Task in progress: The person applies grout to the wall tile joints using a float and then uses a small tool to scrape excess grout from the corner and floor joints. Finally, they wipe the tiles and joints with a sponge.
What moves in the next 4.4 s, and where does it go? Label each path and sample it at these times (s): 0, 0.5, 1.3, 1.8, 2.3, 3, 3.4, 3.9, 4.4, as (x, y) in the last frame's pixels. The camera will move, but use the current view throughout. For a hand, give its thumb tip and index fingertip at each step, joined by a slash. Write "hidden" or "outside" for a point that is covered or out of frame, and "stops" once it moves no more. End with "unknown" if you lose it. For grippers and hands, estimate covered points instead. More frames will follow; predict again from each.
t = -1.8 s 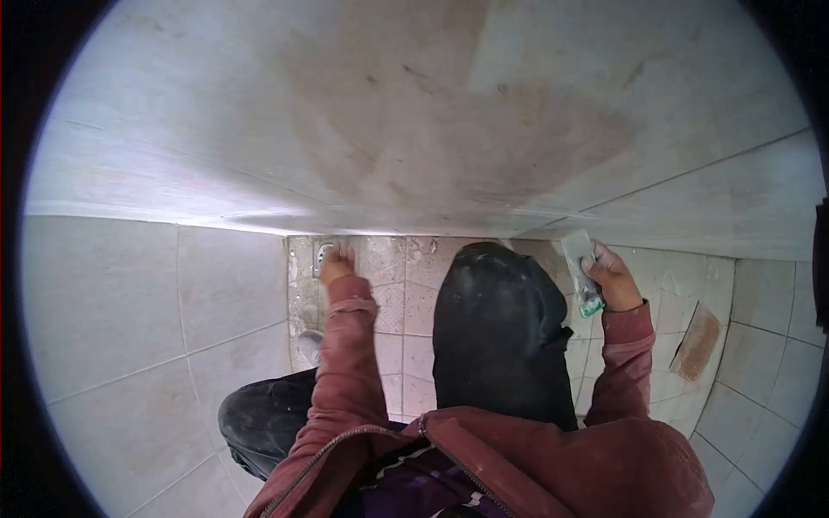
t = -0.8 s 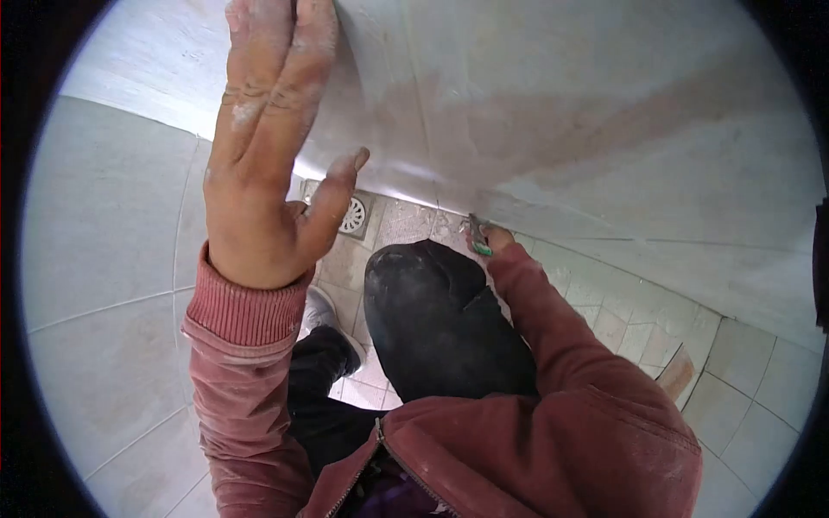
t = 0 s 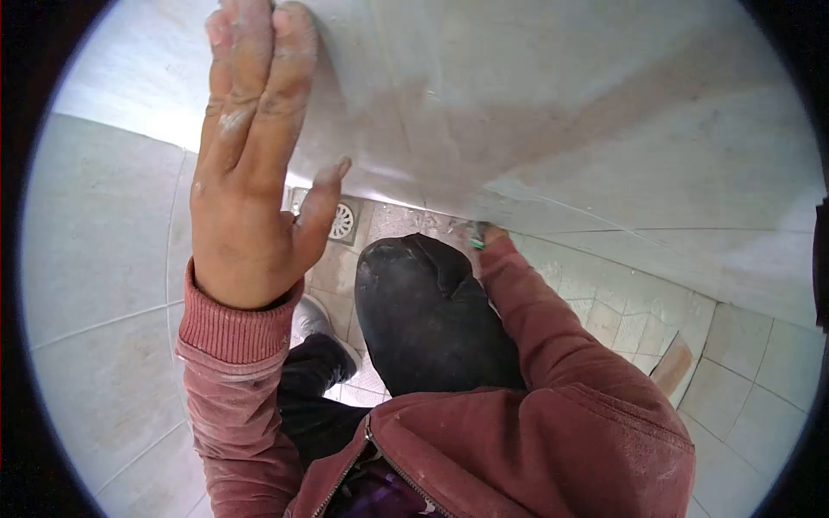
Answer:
green-handled putty knife: (478, 234) (500, 239) (506, 244) (519, 252) (528, 243) (573, 242) (579, 271) (579, 264) (620, 265)
left hand: (317, 147)/(329, 20) (341, 137)/(336, 8) (375, 136)/outside (392, 133)/(419, 1) (408, 136)/(430, 4) (411, 133)/(415, 2) (415, 135)/outside (428, 129)/outside (428, 130)/outside
right hand: (494, 223)/(482, 223) (502, 227)/(493, 230) (510, 231)/(501, 234) (513, 262)/(513, 251) (521, 232)/(522, 228) (568, 245)/(566, 239) (581, 267)/(573, 265) (579, 253)/(568, 253) (617, 263)/(605, 260)

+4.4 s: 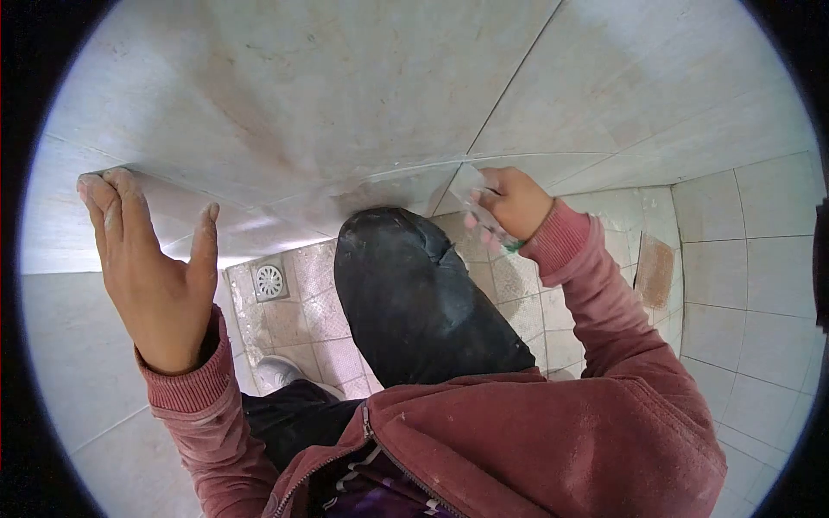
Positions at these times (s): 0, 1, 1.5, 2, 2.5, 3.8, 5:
green-handled putty knife: (482, 202) (429, 233) (435, 235) (444, 233) (470, 233) (449, 224) (440, 218)
left hand: (187, 211)/(123, 164) (197, 216)/(124, 164) (200, 213)/(126, 165) (203, 210)/(132, 167) (204, 216)/(139, 175) (195, 214)/(131, 170) (195, 215)/(133, 168)
right hand: (474, 203)/(465, 206) (430, 225)/(430, 227) (440, 211)/(431, 227) (449, 199)/(443, 219) (473, 202)/(465, 218) (442, 228)/(448, 223) (437, 220)/(440, 220)

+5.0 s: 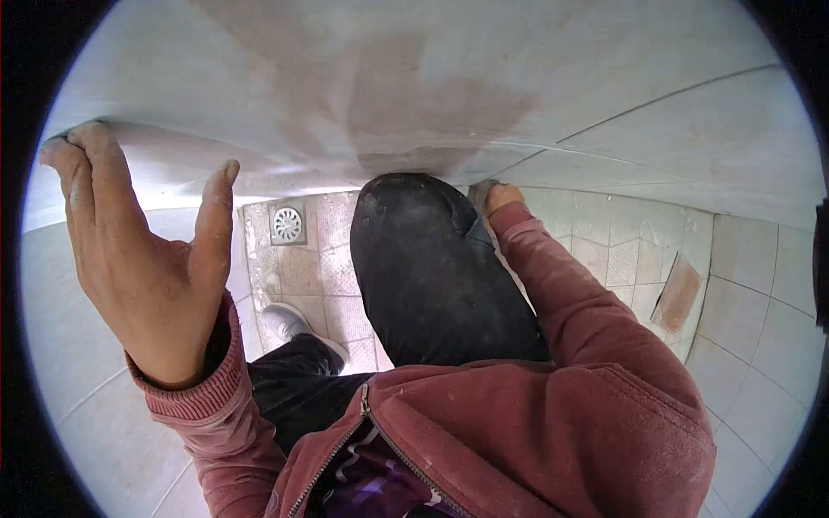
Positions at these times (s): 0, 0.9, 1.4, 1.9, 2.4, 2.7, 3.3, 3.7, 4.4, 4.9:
left hand: (194, 162)/(107, 103) (197, 169)/(96, 118) (184, 168)/(96, 111) (190, 164)/(100, 104) stops
right hand: (484, 192)/(486, 192) (501, 204)/(504, 202) (484, 198)/(485, 195) (478, 201)/(478, 195) (488, 193)/(495, 195) (483, 188)/(488, 190) (488, 194)/(492, 193) stops

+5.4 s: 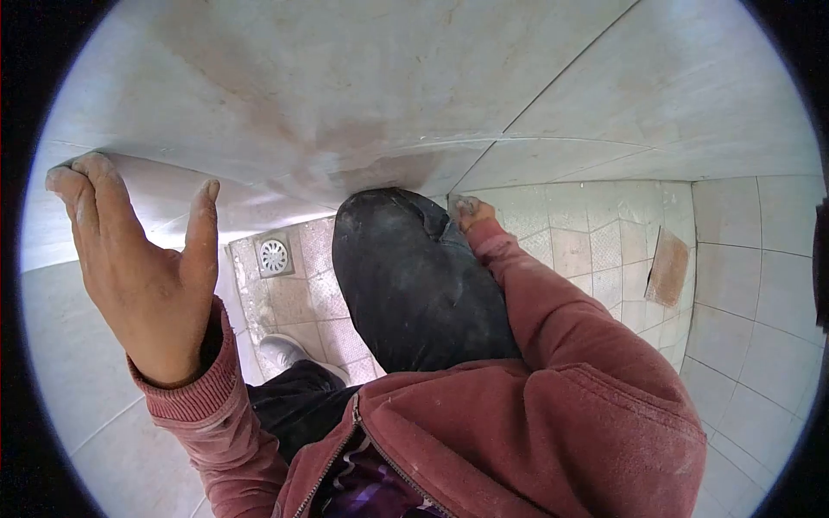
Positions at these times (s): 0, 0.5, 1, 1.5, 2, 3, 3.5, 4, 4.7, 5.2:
green-handled putty knife: (459, 205) (461, 206) (465, 209) (451, 200) (449, 198) (484, 186) (535, 183) (503, 190) (517, 178) (557, 186)
right hand: (458, 204)/(461, 206) (463, 207)/(464, 208) (468, 207)/(473, 208) (453, 203)/(458, 199) (452, 204)/(456, 201) (488, 198)/(483, 189) (536, 191)/(527, 182) (502, 198)/(497, 191) (527, 191)/(522, 181) (561, 194)/(555, 184)

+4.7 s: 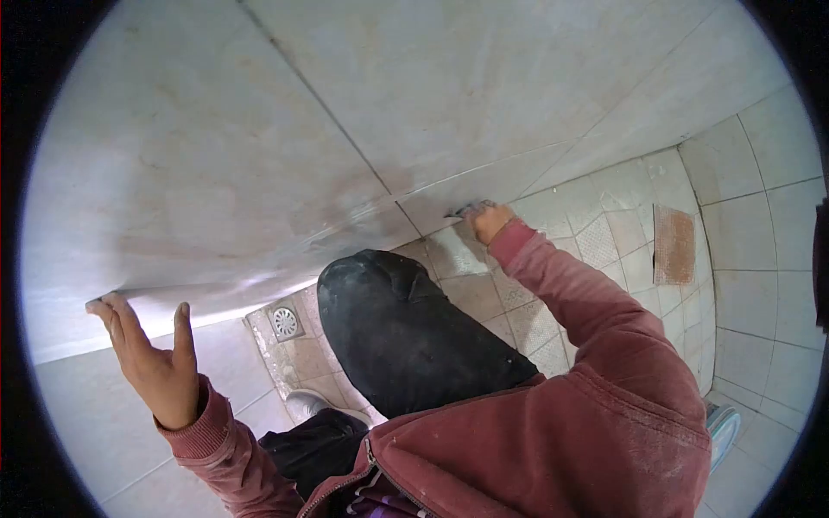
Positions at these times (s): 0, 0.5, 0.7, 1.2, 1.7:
green-handled putty knife: (465, 211) (519, 202) (512, 212) (497, 226) (568, 235)
left hand: (169, 308)/(112, 288) (168, 308)/(113, 285) (173, 306)/(116, 282) (166, 308)/(78, 278) (220, 263)/(102, 234)
right hand: (478, 221)/(471, 212) (524, 209)/(517, 201) (519, 217)/(513, 210) (497, 233)/(501, 230) (560, 244)/(568, 237)

